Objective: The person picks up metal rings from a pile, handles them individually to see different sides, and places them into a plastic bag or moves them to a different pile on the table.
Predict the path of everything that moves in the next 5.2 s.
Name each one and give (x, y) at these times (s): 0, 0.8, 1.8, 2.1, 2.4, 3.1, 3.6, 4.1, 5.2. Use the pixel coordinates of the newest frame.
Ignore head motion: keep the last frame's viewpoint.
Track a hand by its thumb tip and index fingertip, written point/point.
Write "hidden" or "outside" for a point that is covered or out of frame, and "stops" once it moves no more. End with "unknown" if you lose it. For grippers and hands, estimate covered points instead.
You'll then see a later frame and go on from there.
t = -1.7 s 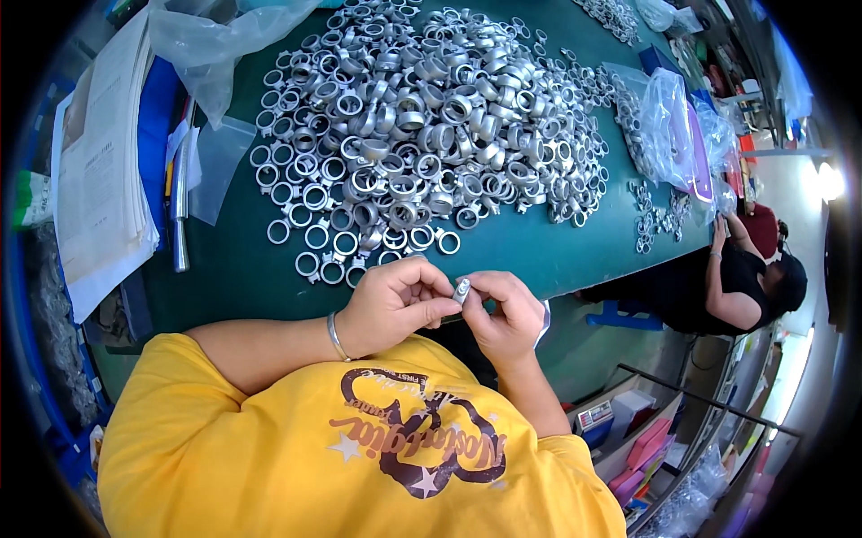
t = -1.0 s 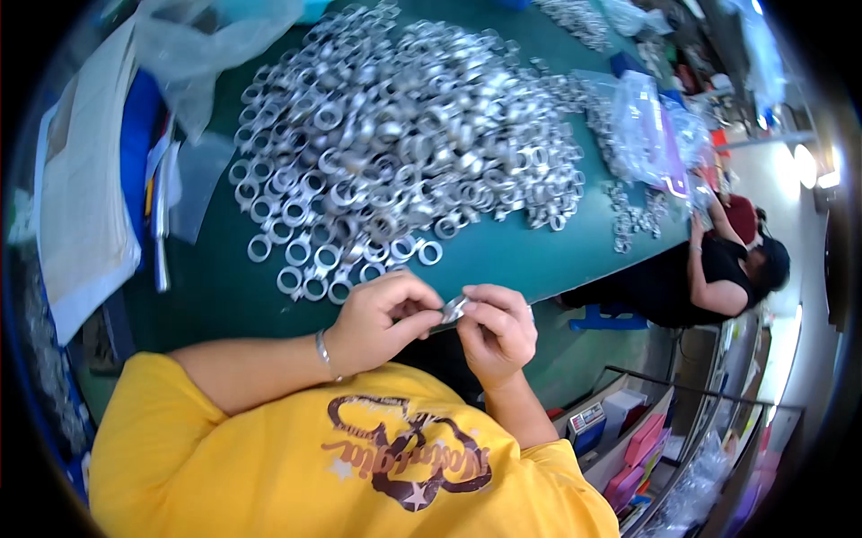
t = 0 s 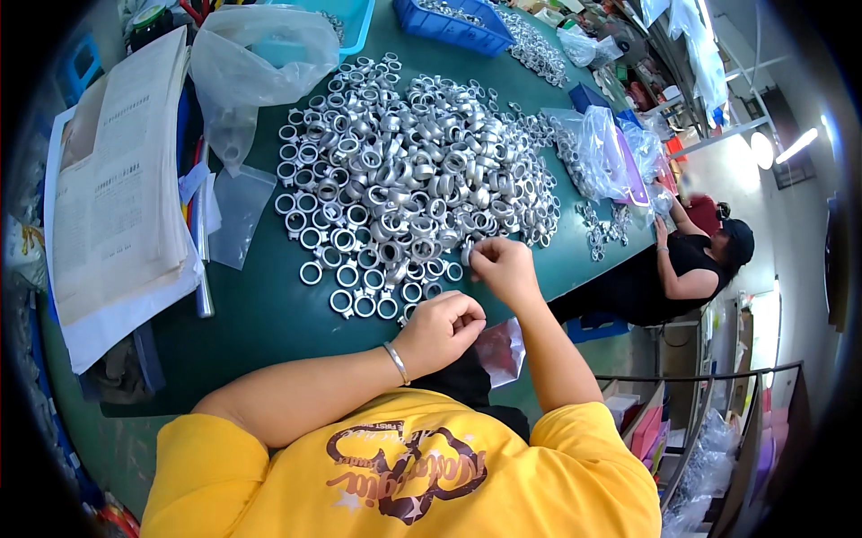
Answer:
silver metal ring: (467, 253) (466, 283) (452, 277) (450, 275) (450, 275) (452, 278) (453, 278) (447, 283) (412, 292)
left hand: (480, 322)/(478, 317) (457, 298)/(456, 289) (436, 281)/(439, 264) (440, 285)/(443, 257) (444, 288)/(441, 256) (446, 294)/(443, 261) (446, 285)/(446, 265) (433, 275)/(443, 278) (446, 285)/(443, 278)
right hand: (472, 252)/(476, 253) (469, 277)/(472, 267) (450, 293)/(459, 273) (447, 292)/(458, 276) (446, 285)/(456, 261) (444, 288)/(453, 263) (444, 293)/(455, 268) (447, 298)/(458, 268) (453, 265)/(453, 253)

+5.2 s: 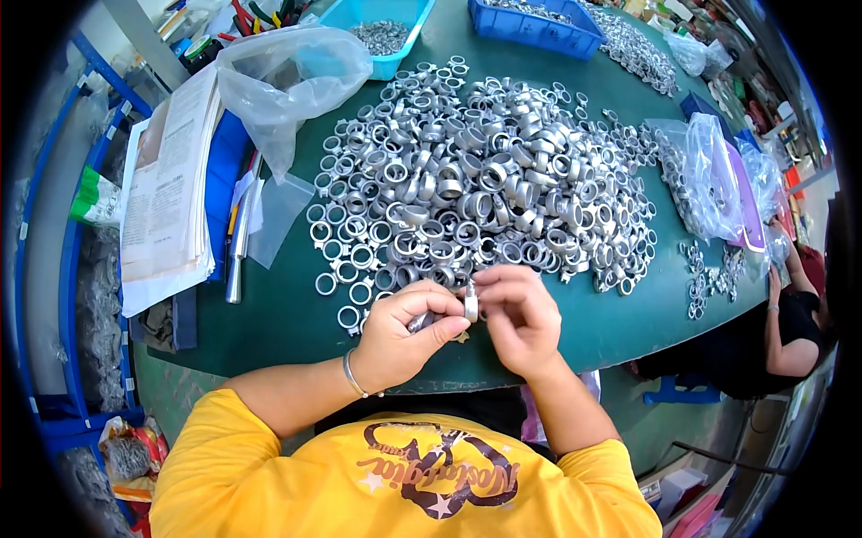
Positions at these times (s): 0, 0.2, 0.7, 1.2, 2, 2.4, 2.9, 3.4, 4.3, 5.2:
silver metal ring: (419, 323) (419, 322) (420, 320) (417, 314) (379, 289) (398, 301) (410, 287) (421, 274) hidden (427, 283)
silver metal ring: (470, 303) (470, 302) (474, 300) (471, 310) (437, 273) (449, 278) (455, 282) hidden hidden hidden
silver metal ring: hidden hidden hidden hidden hidden hidden hidden hidden (487, 277) (510, 275)
left hand: (462, 324)/(462, 314) (460, 323)/(461, 314) (458, 318)/(457, 306) (451, 305)/(465, 293) (419, 280)/(425, 278) (441, 299)/(438, 286) (438, 295)/(441, 283) (462, 278)/(457, 267) (475, 298)/(477, 283) (466, 281)/(460, 271)
right hand: (485, 300)/(482, 287) (489, 298)/(478, 275) (471, 318)/(476, 283) (471, 322)/(479, 309) (441, 297)/(443, 282) (453, 298)/(462, 274) (468, 284)/(459, 265) (527, 208)/(533, 205) (477, 301)/(487, 260) (510, 276)/(503, 251)

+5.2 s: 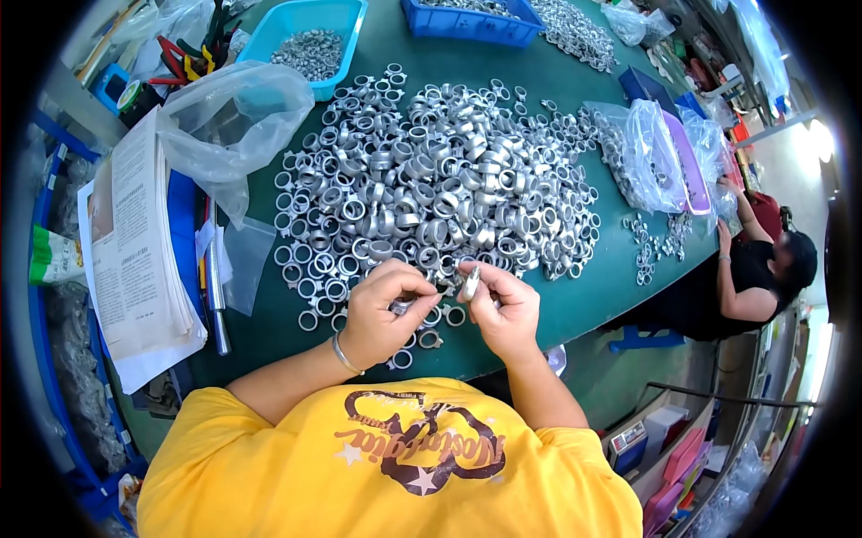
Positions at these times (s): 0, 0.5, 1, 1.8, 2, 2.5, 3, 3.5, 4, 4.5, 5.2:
silver metal ring: (470, 284) hidden hidden (484, 296) (476, 302) hidden hidden hidden hidden hidden hidden
silver metal ring: hidden hidden (442, 275) (447, 285) (450, 290) (480, 298) hidden hidden hidden hidden hidden
silver metal ring: hidden hidden hidden hidden hidden hidden hidden (439, 275) (454, 288) (459, 295) hidden
handful of silver rings: hidden hidden hidden hidden hidden hidden hidden hidden (477, 293) (476, 324) (489, 271)
left hand: (433, 298)/(427, 292) (432, 295)/(424, 292) (437, 287)/(432, 281) (441, 305)/(436, 295) (441, 309)/(439, 300) (430, 296)/(426, 289) (425, 289)/(419, 283) (433, 291)/(428, 279) (435, 301)/(437, 294) (442, 313)/(438, 303) (433, 292)/(426, 282)
right hand: (470, 285)/(461, 264) (459, 221)/(474, 220) (446, 286)/(447, 285) (458, 290)/(457, 276) (451, 307)/(451, 270) (482, 292)/(457, 275) (456, 253)/(460, 248) (446, 290)/(444, 280) (447, 308)/(448, 273) (475, 294)/(458, 276) (463, 263)/(474, 256)

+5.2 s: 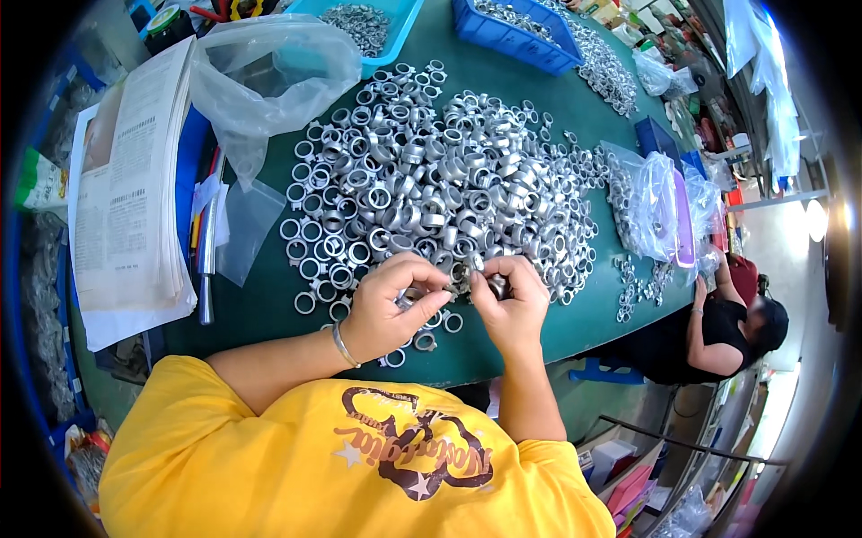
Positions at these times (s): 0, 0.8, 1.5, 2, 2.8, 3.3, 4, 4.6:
silver metal ring: (475, 264) (462, 298) (467, 300) hidden hidden hidden hidden hidden
handful of silver rings: (497, 285) (486, 310) (482, 334) (534, 373) hidden hidden hidden hidden
silver metal ring: hidden hidden hidden hidden hidden (463, 331) (466, 335) (480, 325)
left hand: (444, 296)/(440, 285) (451, 315)/(451, 302) (442, 305)/(435, 288) (436, 314)/(440, 299) (430, 303)/(435, 298) (456, 346)/(457, 322) (453, 352)/(455, 328) (454, 330)/(462, 319)
right hand: (473, 272)/(485, 268) (462, 292)/(464, 278) (479, 316)/(464, 285) (556, 354)/(540, 345) (522, 334)/(526, 334) (470, 330)/(486, 325) (468, 332)/(466, 320) (476, 331)/(475, 338)

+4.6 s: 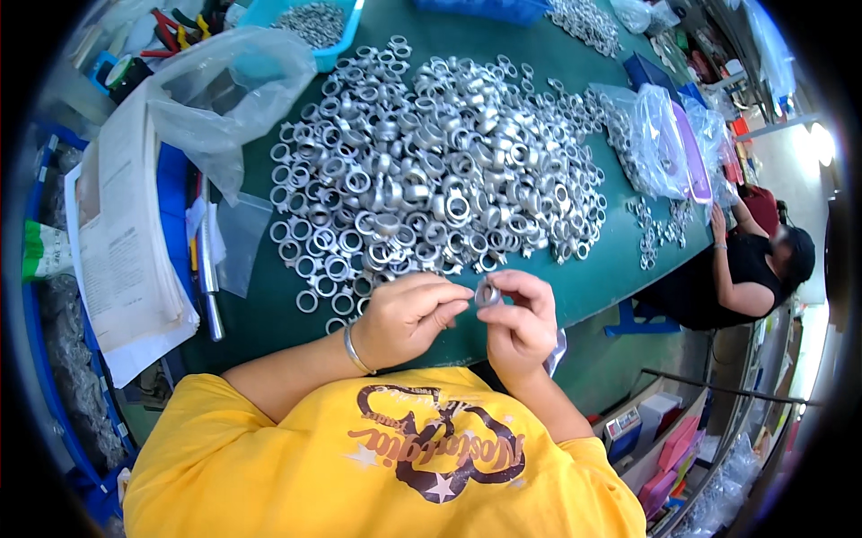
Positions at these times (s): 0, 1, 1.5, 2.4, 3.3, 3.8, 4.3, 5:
silver metal ring: hidden (458, 262) (462, 272) (401, 268) (404, 270) stops
silver metal ring: hidden hidden hidden (449, 212) (460, 265) (503, 261) hidden hidden
left hand: (460, 303)/(466, 290) (451, 280)/(446, 273) (454, 289)/(451, 280) (433, 263)/(424, 255) (448, 281)/(442, 270) (439, 269)/(426, 262) (439, 267)/(431, 256) (435, 261)/(446, 243)
right hand: (485, 301)/(482, 308) (464, 274)/(465, 267) (489, 250)/(457, 250) (443, 228)/(452, 221) (469, 269)/(459, 248) (523, 254)/(504, 225) (455, 219)/(456, 213) (462, 264)/(469, 253)

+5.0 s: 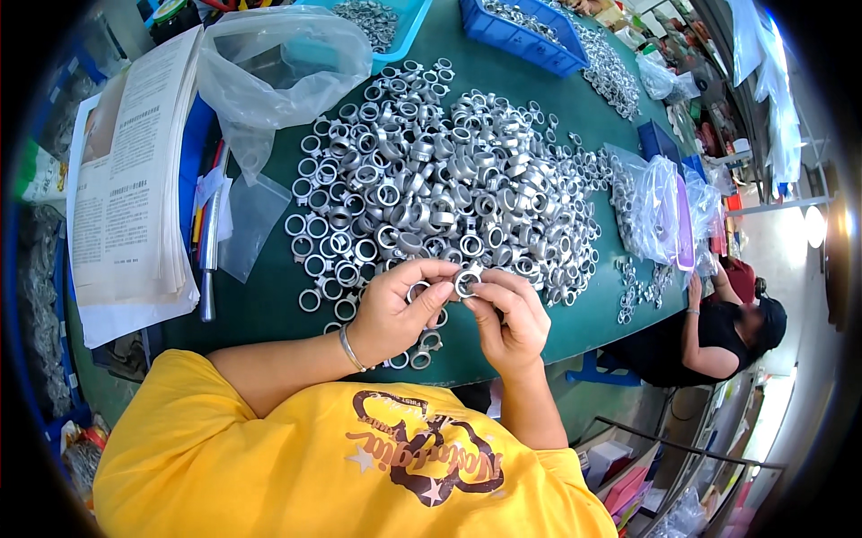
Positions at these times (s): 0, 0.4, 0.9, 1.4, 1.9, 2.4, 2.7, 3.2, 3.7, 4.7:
silver metal ring: (467, 282) (466, 283) (466, 283) (468, 283) (470, 289) (471, 290) (481, 252) hidden hidden (520, 383)
left hand: (447, 286)/(458, 271) (446, 288)/(458, 274) (447, 288)/(456, 277) (448, 291)/(454, 280) (451, 298)/(455, 287) (458, 304)/(456, 293) (459, 284)/(466, 264) (486, 317)/(498, 291) (443, 278)/(446, 253) (427, 277)/(436, 256)
right hand: (470, 294)/(481, 285) (468, 296)/(486, 283) (469, 300)/(483, 279) (476, 300)/(479, 275) (478, 299)/(481, 279) (466, 291)/(472, 282) (488, 259)/(489, 246) (495, 248)/(469, 256) (599, 357)/(590, 366) (525, 380)/(516, 378)

